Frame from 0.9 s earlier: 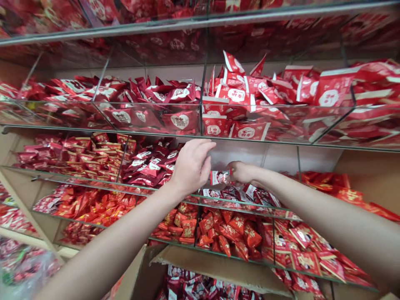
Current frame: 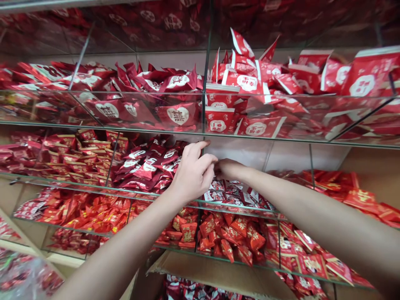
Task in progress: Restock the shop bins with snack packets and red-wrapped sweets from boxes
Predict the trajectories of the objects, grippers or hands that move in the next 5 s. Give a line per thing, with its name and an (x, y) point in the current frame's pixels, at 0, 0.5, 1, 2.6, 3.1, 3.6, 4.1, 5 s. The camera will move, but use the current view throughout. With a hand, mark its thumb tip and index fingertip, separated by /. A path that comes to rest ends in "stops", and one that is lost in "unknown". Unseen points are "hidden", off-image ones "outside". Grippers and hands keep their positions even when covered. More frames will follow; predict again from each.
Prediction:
dark red and white snack packet: (217, 172) (217, 181) (217, 181) hidden hidden hidden hidden hidden
dark red and white snack packet: hidden hidden hidden (244, 167) (238, 174) hidden hidden hidden
left hand: (210, 165)/(216, 161) (211, 166)/(217, 162) (210, 165)/(216, 161) (244, 173)/(240, 144) (223, 178)/(230, 173) (223, 179)/(229, 177) (221, 178)/(229, 177) (229, 167)/(231, 157)
right hand: (219, 180)/(215, 175) (226, 187)/(229, 180) (235, 180)/(234, 180) (251, 168)/(244, 155) (238, 174)/(235, 174) unknown

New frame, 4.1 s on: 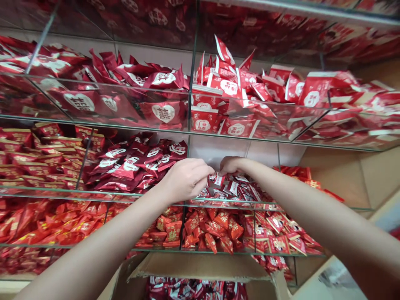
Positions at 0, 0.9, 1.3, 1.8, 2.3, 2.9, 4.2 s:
left hand: (206, 176)/(213, 175) (213, 165)/(215, 156) (203, 168)/(215, 159) (206, 171)/(215, 168) (205, 174)/(214, 174) (225, 182)/(208, 155) (215, 192)/(223, 181)
right hand: (220, 176)/(223, 177) (220, 166)/(214, 161) (206, 178)/(205, 180) (218, 175)/(220, 171) unknown

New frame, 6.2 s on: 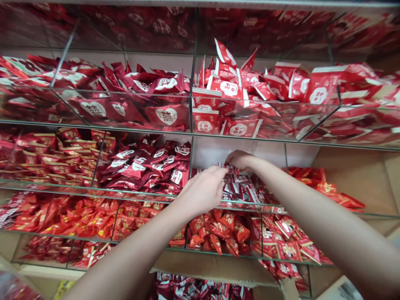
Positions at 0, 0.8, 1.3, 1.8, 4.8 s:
left hand: (223, 183)/(231, 172) (225, 172)/(226, 167) (225, 177)/(223, 175) (226, 178)/(223, 176) (230, 175)/(226, 172)
right hand: (226, 165)/(223, 166) (233, 167)/(234, 161) (224, 171)/(227, 172) unknown

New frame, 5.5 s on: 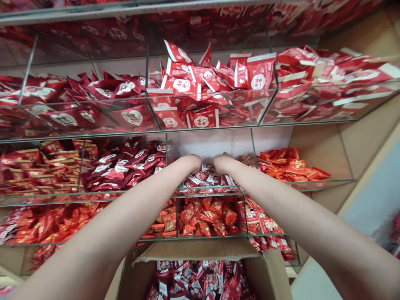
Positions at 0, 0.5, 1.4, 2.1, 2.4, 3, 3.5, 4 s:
dark red and white snack packet: hidden hidden (199, 159) (203, 144) (203, 142) (201, 141) (201, 144) (201, 148)
dark red and white snack packet: hidden hidden hidden (208, 166) (208, 160) (204, 157) (206, 174) hidden
right hand: (217, 171)/(214, 165) (214, 172)/(212, 167) (208, 174)/(209, 171) (204, 157)/(207, 158) (203, 150)/(201, 147) (202, 162)/(203, 152) (215, 174)/(211, 166) (216, 168)/(213, 161)

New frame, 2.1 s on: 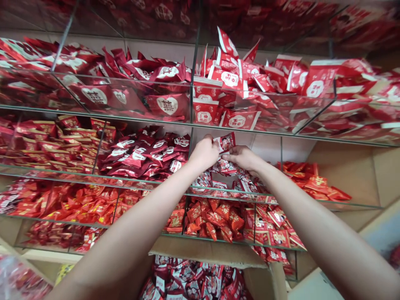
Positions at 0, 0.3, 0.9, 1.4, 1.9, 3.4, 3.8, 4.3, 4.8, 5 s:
dark red and white snack packet: (225, 166) (226, 160) (225, 156) (219, 174) hidden hidden hidden hidden hidden hidden
left hand: (216, 141)/(215, 144) (215, 143)/(214, 144) (213, 144)/(211, 144) (214, 144)/(212, 146) (216, 147)/(214, 148) (216, 178)/(216, 165) (216, 181)/(217, 170) (221, 182)/(222, 168) (226, 172)/(222, 169) (229, 169)/(228, 161)
right hand: (222, 156)/(225, 158) (224, 149)/(221, 146) (223, 161)/(224, 151) (230, 176)/(225, 166) (231, 170)/(228, 162) (227, 166)/(225, 170) (237, 175)/(240, 173) (244, 182)/(240, 180) (239, 179)/(239, 175) (242, 169)/(242, 165)

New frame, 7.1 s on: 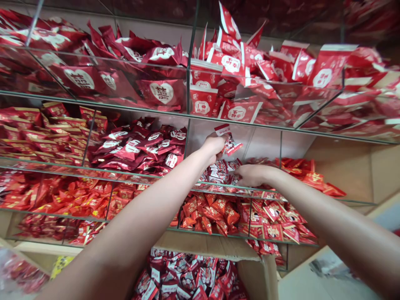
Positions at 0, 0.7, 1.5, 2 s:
dark red and white snack packet: (230, 144) (230, 153) (230, 151) (228, 150)
dark red and white snack packet: (236, 177) (242, 155) (250, 148) hidden
left hand: (231, 135)/(231, 136) (249, 141)/(242, 140) (241, 145)/(238, 146) (231, 139)/(227, 138)
right hand: (240, 186)/(238, 183) (244, 151)/(241, 146) (256, 155)/(247, 139) (236, 174)/(233, 176)

